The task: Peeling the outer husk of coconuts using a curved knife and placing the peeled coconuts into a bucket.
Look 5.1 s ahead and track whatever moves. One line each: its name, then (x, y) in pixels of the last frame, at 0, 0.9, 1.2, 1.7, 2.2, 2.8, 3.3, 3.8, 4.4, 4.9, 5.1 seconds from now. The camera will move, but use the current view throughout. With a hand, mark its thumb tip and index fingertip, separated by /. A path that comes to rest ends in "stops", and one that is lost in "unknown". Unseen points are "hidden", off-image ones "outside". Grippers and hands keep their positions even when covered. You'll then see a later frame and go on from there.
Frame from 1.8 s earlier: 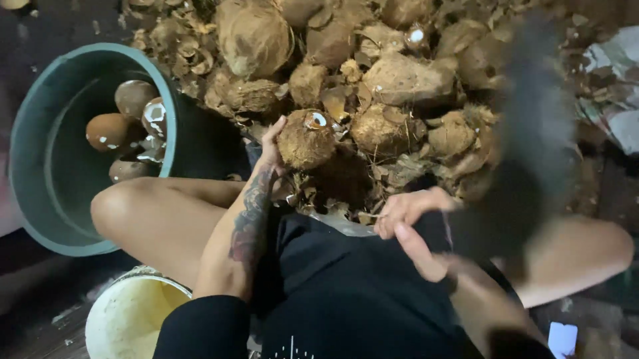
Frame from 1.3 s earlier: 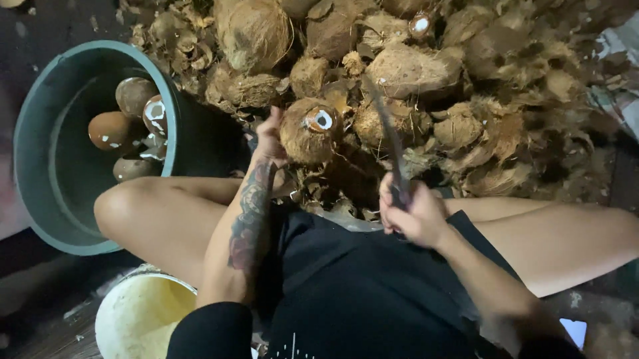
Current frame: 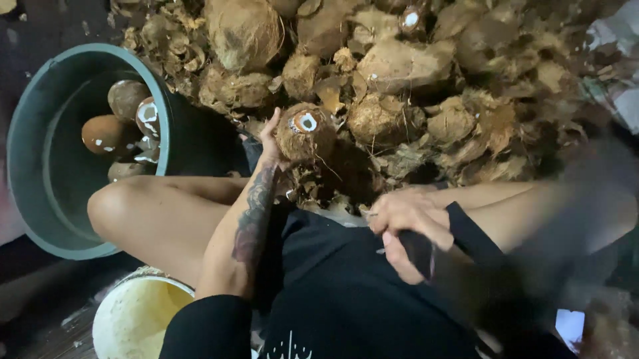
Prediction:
curved knife: (519, 264) (368, 177) (464, 280) (504, 313) (493, 215) (440, 152) (366, 179) (346, 169) (349, 195) (368, 172) (398, 152)
left hand: (273, 107)/(300, 107) (280, 110)/(302, 112) (276, 109)/(303, 110) (276, 106)/(302, 105) (272, 107)/(302, 104) (261, 103)/(304, 104) (270, 102)/(295, 101) (273, 107)/(296, 110) (301, 123)/(309, 98) (271, 103)/(304, 102) (280, 106)/(297, 107)
right hand: (379, 236)/(381, 236) (373, 214)/(379, 219) (380, 220)/(379, 217) (387, 235)/(396, 242) (391, 231)/(397, 237) (379, 220)/(388, 234) (370, 210)/(379, 223) (364, 206)/(378, 206) (351, 237)/(357, 242) (368, 204)/(372, 213) (383, 215)/(373, 198)

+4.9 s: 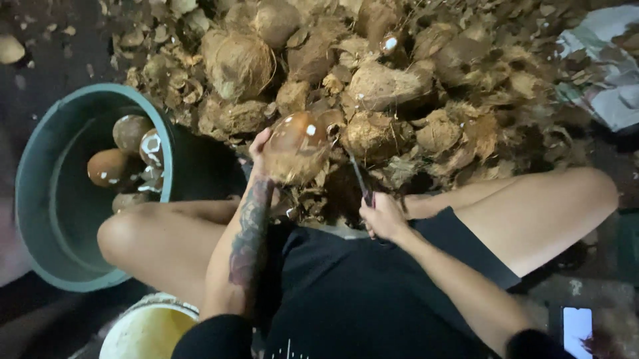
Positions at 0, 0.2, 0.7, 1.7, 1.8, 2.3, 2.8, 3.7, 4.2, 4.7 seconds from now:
brown coconut with white chips: (297, 148) (300, 143) (299, 141) (308, 134) (305, 133) (290, 131) (301, 137) (306, 131) (303, 137) (309, 148)
curved knife: (361, 182) (386, 161) (377, 165) (371, 182) (370, 166) (358, 182) (365, 187) (363, 172) (349, 181) (436, 239)
left hand: (266, 122)/(297, 120) (274, 125)/(291, 125) (269, 124)/(287, 122) (278, 120)/(302, 116) (272, 119)/(297, 114) (260, 120)/(277, 116) (271, 123)/(290, 119) (281, 113)/(298, 114) (279, 112)/(296, 115) (289, 122)/(305, 129)
right hand: (362, 214)/(367, 222) (375, 222)/(365, 206) (368, 211)/(375, 219) (367, 204)/(373, 220) (371, 208)/(377, 215) (369, 211)/(374, 220) (361, 214)/(367, 222) (347, 228)/(350, 221) (358, 211)/(363, 212) (369, 216)/(378, 222)

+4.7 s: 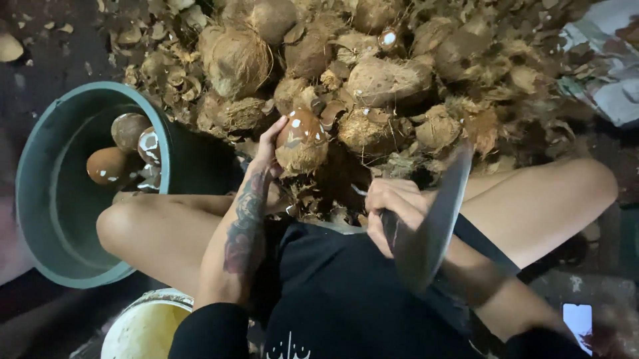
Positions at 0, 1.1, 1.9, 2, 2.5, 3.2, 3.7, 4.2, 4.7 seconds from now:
brown coconut with white chips: (302, 143) (307, 142) (302, 138) (301, 133) (301, 131) (295, 118) (301, 128) stops
curved knife: (429, 229) (521, 234) (356, 174) (360, 173) (358, 174) (351, 164) (365, 173) (361, 170) (360, 166)
left hand: (280, 117)/(297, 124) (292, 131)/(300, 124) (295, 131)/(288, 104) (281, 129)/(287, 103) (289, 132)/(281, 107) (277, 120)/(271, 99) (302, 126)/(288, 98) (278, 122)/(280, 105) (268, 115)/(288, 109)
right hand: (362, 209)/(371, 215) (380, 240)/(384, 241) (359, 209)/(366, 212) (364, 209)/(369, 216) (355, 204)/(361, 202) (357, 207)/(366, 212) (357, 192)/(364, 207) (359, 197)/(366, 215) (369, 202)/(373, 204)

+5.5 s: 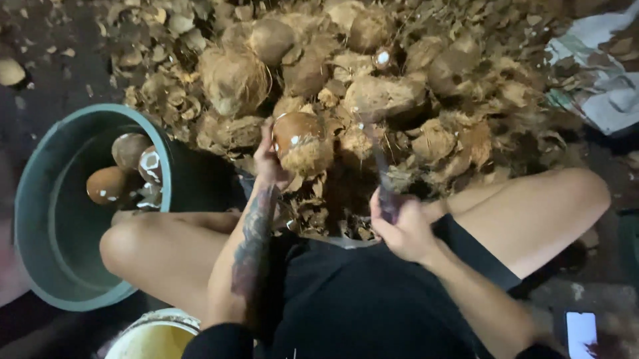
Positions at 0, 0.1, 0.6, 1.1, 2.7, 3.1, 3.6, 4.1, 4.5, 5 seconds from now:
brown coconut with white chips: (302, 144) (300, 150) (305, 150) (300, 138) (297, 142) (296, 141) (299, 143) (287, 136) (278, 134) (279, 139)
curved knife: (384, 177) (464, 193) (365, 182) (372, 207) (496, 290) (380, 176) (337, 184) (529, 230) (352, 174) (363, 190)
left hand: (266, 127)/(289, 123) (277, 127)/(297, 126) (278, 134)/(299, 131) (291, 132)/(283, 117) (265, 119)/(288, 116) (259, 125)/(283, 117) (272, 131)/(283, 119) (250, 125)/(271, 118) (230, 125)/(258, 111) (238, 125)/(264, 114)
right hand: (369, 221)/(375, 229) (378, 223)/(385, 234) (350, 226)/(353, 224) (361, 207)/(362, 211) (364, 223)/(371, 226) (368, 214)/(371, 220) (353, 222)/(363, 227) (383, 225)/(390, 227) (357, 220)/(362, 222) (363, 216)/(370, 227)

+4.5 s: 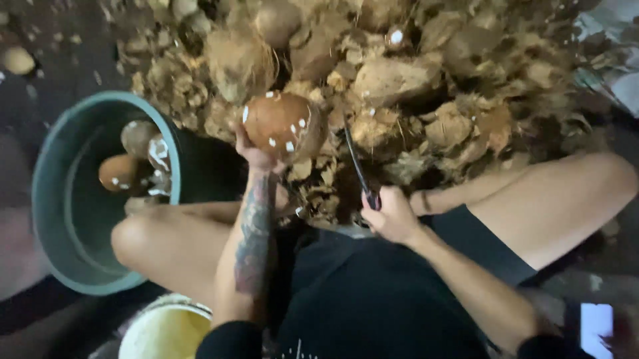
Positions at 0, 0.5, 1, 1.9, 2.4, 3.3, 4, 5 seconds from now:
brown coconut with white chips: (284, 127) (284, 131) (293, 136) (294, 132) (291, 133) (299, 132) (296, 134) (297, 139)
curved knife: (358, 168) (370, 184) (347, 176) (392, 154) (368, 156) (371, 150) (338, 175) (370, 162)
left hand: (235, 117)/(263, 103) (243, 117)/(269, 106) (260, 116)/(280, 111) (258, 115)/(279, 111) (255, 118)/(276, 112) (260, 113)/(283, 109) (262, 113)/(286, 106) (251, 117)/(284, 114)
right hand: (363, 215)/(368, 217) (369, 210)/(375, 222) (362, 204)/(370, 211) (364, 206)/(366, 212) (374, 195)/(379, 204) (356, 189)/(357, 186) (353, 216)/(361, 218) (363, 203)/(368, 214)

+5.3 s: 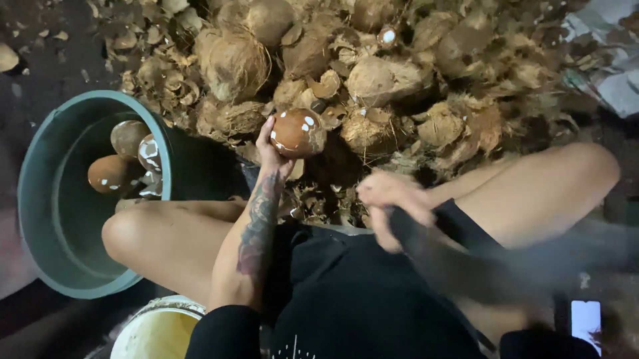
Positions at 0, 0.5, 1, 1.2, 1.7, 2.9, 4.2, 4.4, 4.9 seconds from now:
curved knife: (484, 267) (444, 154) (383, 157) (467, 268) (499, 202) (340, 167) (403, 255) (355, 148) (344, 152)
left hand: (268, 115)/(285, 113) (288, 111)/(305, 117) (269, 110)/(286, 106) (266, 111)/(282, 107) (259, 106)/(281, 106) (265, 118)/(282, 107) (268, 106)/(290, 106) (284, 113)/(295, 100) (290, 113)/(297, 100)
right hand: (369, 204)/(369, 197) (372, 201)/(377, 209) (372, 213)/(375, 220) (366, 207)/(370, 207) (372, 208)/(374, 213) (351, 220)/(359, 223) (353, 195)/(357, 189) (361, 185)/(362, 178) (362, 193)/(362, 170)

